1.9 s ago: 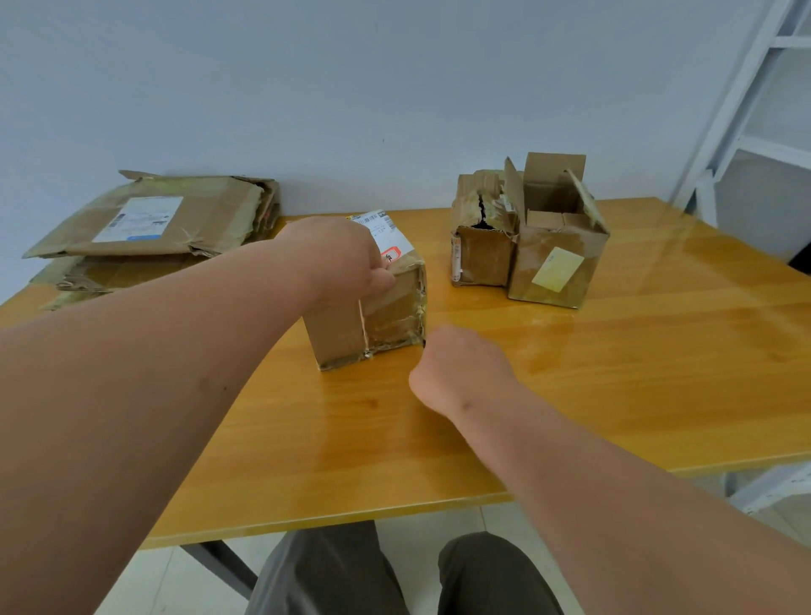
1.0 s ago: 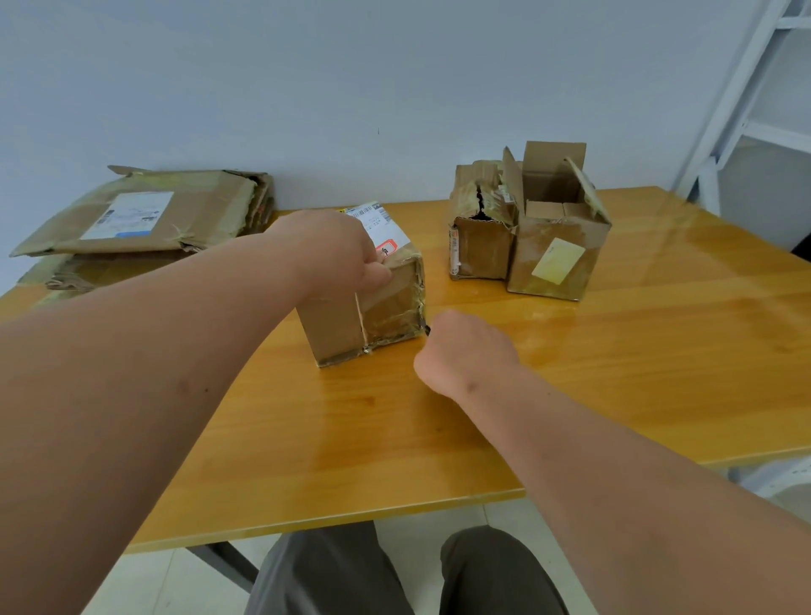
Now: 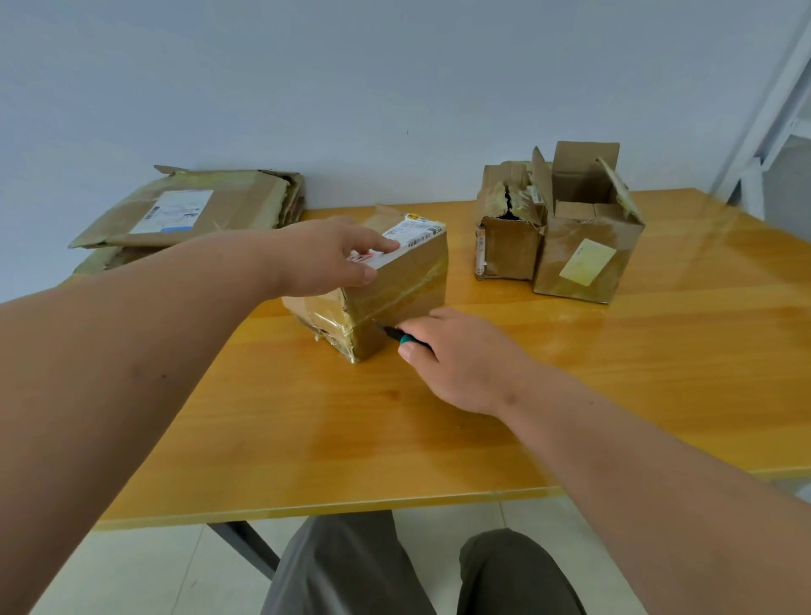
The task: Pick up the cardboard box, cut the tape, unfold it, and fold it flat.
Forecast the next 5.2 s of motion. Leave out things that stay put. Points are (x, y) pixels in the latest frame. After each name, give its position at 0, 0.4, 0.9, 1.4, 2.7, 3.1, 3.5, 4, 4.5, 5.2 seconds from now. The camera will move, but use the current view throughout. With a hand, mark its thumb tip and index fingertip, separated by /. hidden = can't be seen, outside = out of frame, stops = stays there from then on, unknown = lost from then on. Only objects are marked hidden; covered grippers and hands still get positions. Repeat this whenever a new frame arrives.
small cardboard box with white shipping label: (374, 287) (372, 284) (373, 281) (376, 279) (393, 285) (390, 285) (390, 283) (394, 279) (392, 278) (374, 274)
teal utility knife: (405, 339) (383, 335) (386, 326) (410, 295) (583, 327) stops
left hand: (378, 272)/(400, 244) (377, 269)/(401, 243) (377, 270)/(402, 243) (372, 270)/(402, 244) (377, 299)/(389, 248) (378, 267)/(389, 240) (376, 257)/(388, 243) (383, 310)/(387, 241) (374, 308)/(384, 237) (367, 215)/(361, 246)
right hand: (400, 337)/(396, 337) (385, 335)/(378, 318) (380, 326)/(379, 314) (412, 305)/(406, 294) (455, 284)/(455, 245) (410, 283)/(445, 244) (424, 296)/(447, 256) (421, 297)/(450, 260) (413, 290)/(445, 264) (393, 279)/(457, 234)

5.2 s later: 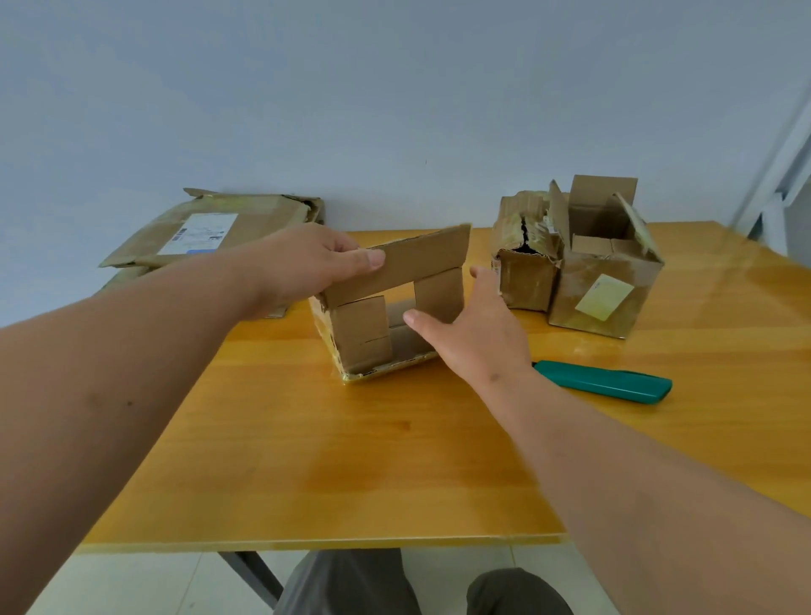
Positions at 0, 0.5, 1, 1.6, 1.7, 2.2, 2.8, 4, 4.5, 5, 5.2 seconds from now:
small cardboard box with white shipping label: (390, 304) (405, 321) (397, 297) (400, 302) (399, 309) (403, 352) (388, 367) (383, 372) (385, 373) (384, 380) (385, 395)
left hand: (386, 249)/(379, 277) (401, 246)/(364, 279) (375, 287)/(312, 206) (330, 306)/(333, 242) (315, 312)/(340, 255) (305, 391)/(355, 352) (357, 367)/(352, 352) (363, 357)/(341, 313) (357, 365)/(334, 326) (371, 392)/(355, 346) (343, 372)/(342, 347)
right hand: (409, 309)/(473, 266) (480, 298)/(467, 278) (466, 274)/(459, 264) (472, 290)/(470, 274) (474, 298)/(474, 281) (474, 325)/(472, 338) (410, 372)/(421, 329) (385, 361)/(403, 323) (400, 388)/(413, 341) (394, 395)/(420, 348) (401, 390)/(418, 370)

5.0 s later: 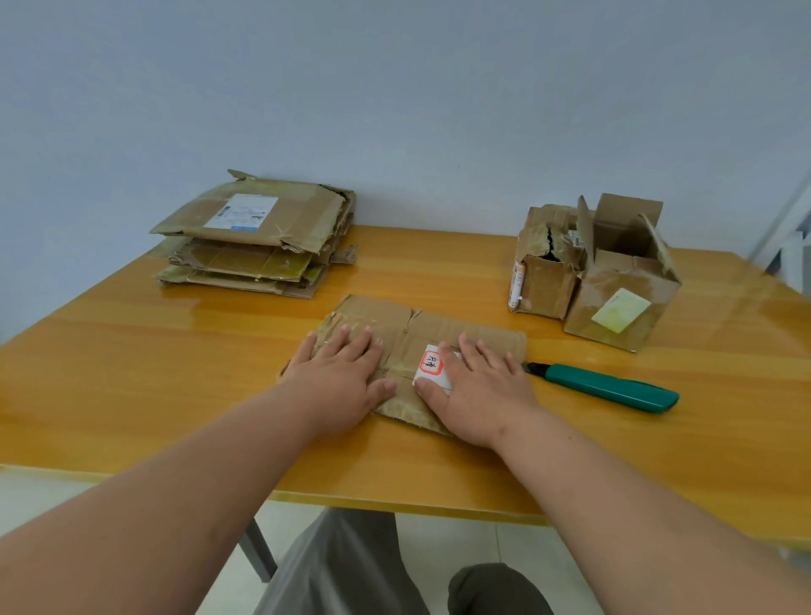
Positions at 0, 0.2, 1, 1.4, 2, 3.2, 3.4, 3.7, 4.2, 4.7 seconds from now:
small cardboard box with white shipping label: (405, 365) (405, 378) (417, 379) (418, 374) (406, 348) (267, 203) (271, 220) (273, 229) (276, 205) (263, 208)
left hand: (394, 374)/(381, 332) (369, 353)/(368, 331) (382, 372)/(365, 328) (378, 359)/(346, 317) (350, 341)/(333, 283) (231, 186)/(237, 178) (260, 232)/(242, 212) (262, 236)/(246, 214) (272, 216)/(271, 188) (405, 253)/(407, 222)
right hand: (415, 379)/(440, 340) (424, 374)/(438, 360) (441, 383)/(473, 361) (449, 367)/(476, 334) (460, 337)/(476, 307) (286, 207)/(299, 189) (258, 236)/(279, 211) (259, 250)/(283, 227) (339, 227)/(317, 223) (508, 280)/(471, 257)

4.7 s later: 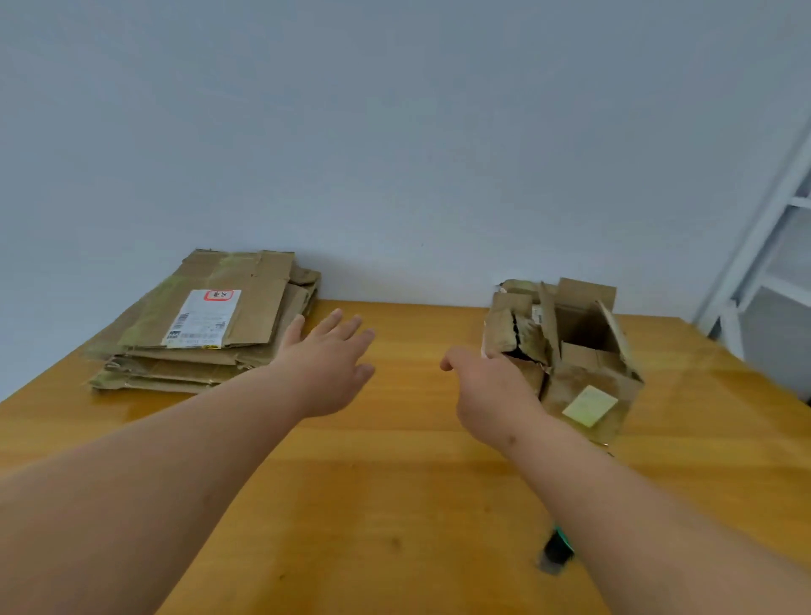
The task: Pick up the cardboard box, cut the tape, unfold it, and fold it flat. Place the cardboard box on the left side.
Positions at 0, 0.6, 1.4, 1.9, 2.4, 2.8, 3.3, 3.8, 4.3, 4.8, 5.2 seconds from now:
teal utility knife: (559, 545) (559, 545) (559, 545) (559, 545) (559, 545) (559, 545) (559, 545) (605, 566) (579, 500) (602, 520) (604, 511)
taped cardboard box with yellow sticker: (588, 365) (588, 365) (589, 320) (514, 286) (402, 370) (399, 402) (415, 420) (405, 410) (404, 423) stops
left hand: (372, 358)/(373, 321) (508, 359)/(511, 304) (518, 352)/(510, 286) (485, 413)/(460, 260) (340, 499)/(347, 322) (374, 483)/(360, 372) (430, 457)/(395, 387) (428, 426)/(431, 387) (451, 443)/(445, 389) stops
right hand: (480, 385)/(441, 358) (620, 369)/(629, 301) (686, 323)/(673, 331) (659, 296)/(632, 298) (508, 357)/(494, 362) (487, 383)/(477, 377) (567, 452)/(545, 433) (585, 518)/(539, 494) (549, 466)/(540, 472) (549, 467)/(568, 502) (554, 457)/(571, 495)

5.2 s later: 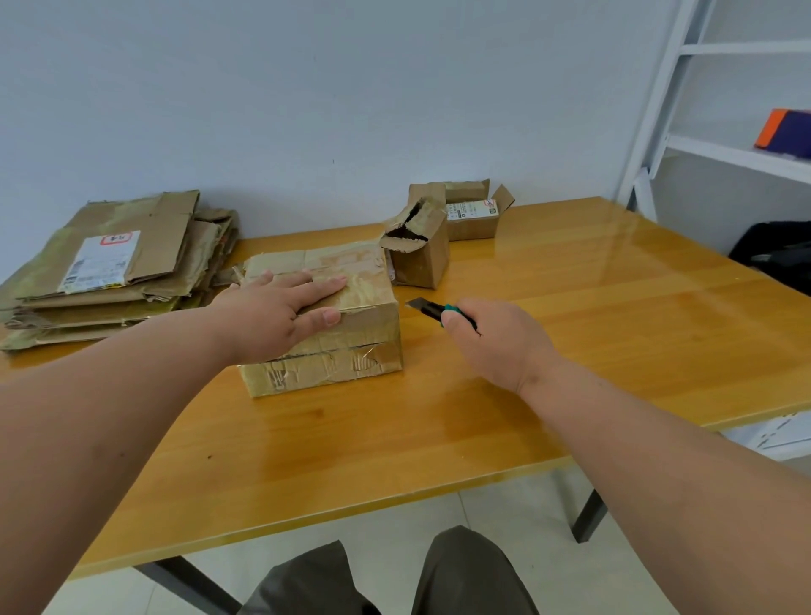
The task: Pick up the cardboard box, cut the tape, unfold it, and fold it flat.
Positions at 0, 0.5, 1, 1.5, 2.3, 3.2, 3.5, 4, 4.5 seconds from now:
teal utility knife: (451, 314) (443, 316) (437, 353) (446, 318) (439, 359) (438, 328) (426, 357) (441, 353) (467, 367)
left hand: (336, 312)/(344, 277) (335, 312)/(344, 276) (337, 314)/(344, 278) (335, 313)/(343, 276) (337, 314)/(345, 277) (337, 314)/(345, 277) (339, 314)/(346, 277) (325, 311)/(323, 275) (315, 315)/(305, 270)
right hand: (445, 310)/(463, 338) (435, 311)/(454, 339) (427, 352)/(456, 367) (431, 319)/(456, 340) (431, 353)/(458, 365) (424, 328)/(450, 347) (417, 355)/(443, 366) (432, 350)/(458, 366) (441, 331)/(430, 320)

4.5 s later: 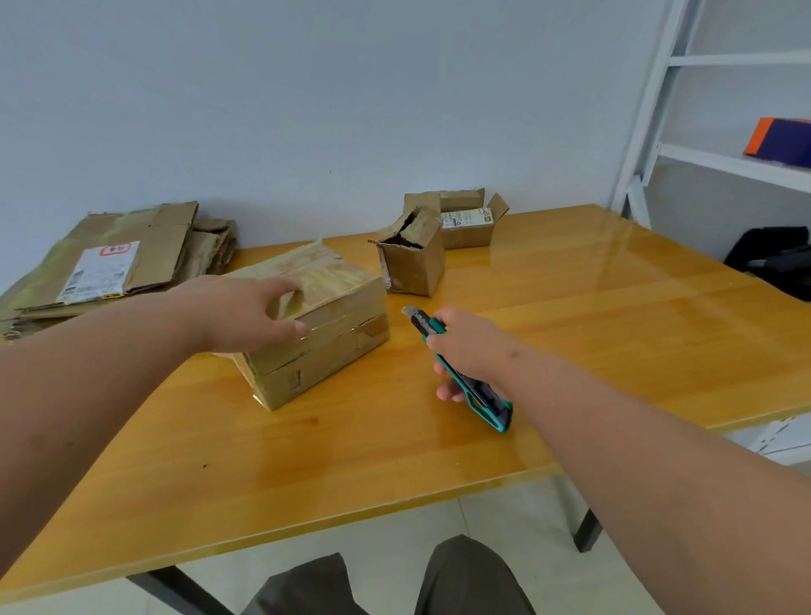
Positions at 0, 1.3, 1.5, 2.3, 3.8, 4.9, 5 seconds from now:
teal utility knife: (463, 374) (389, 382) (376, 389) (322, 436) (365, 434) (325, 341) (324, 341)
taped cardboard box with yellow sticker: (304, 323) (301, 324) (300, 324) (296, 322) (258, 315) (248, 320) (248, 321)
left hand: (310, 323)/(301, 279) (302, 314)/(320, 281) (302, 311)/(318, 278) (287, 325)/(302, 288) (291, 308)/(285, 277) (273, 309)/(277, 290) (273, 311)/(276, 291)
right hand: (435, 338)/(425, 327) (392, 354)/(388, 340) (377, 357)/(380, 344) (302, 381)/(307, 357) (332, 399)/(317, 366) (324, 348)/(308, 301) (325, 350)/(309, 303)

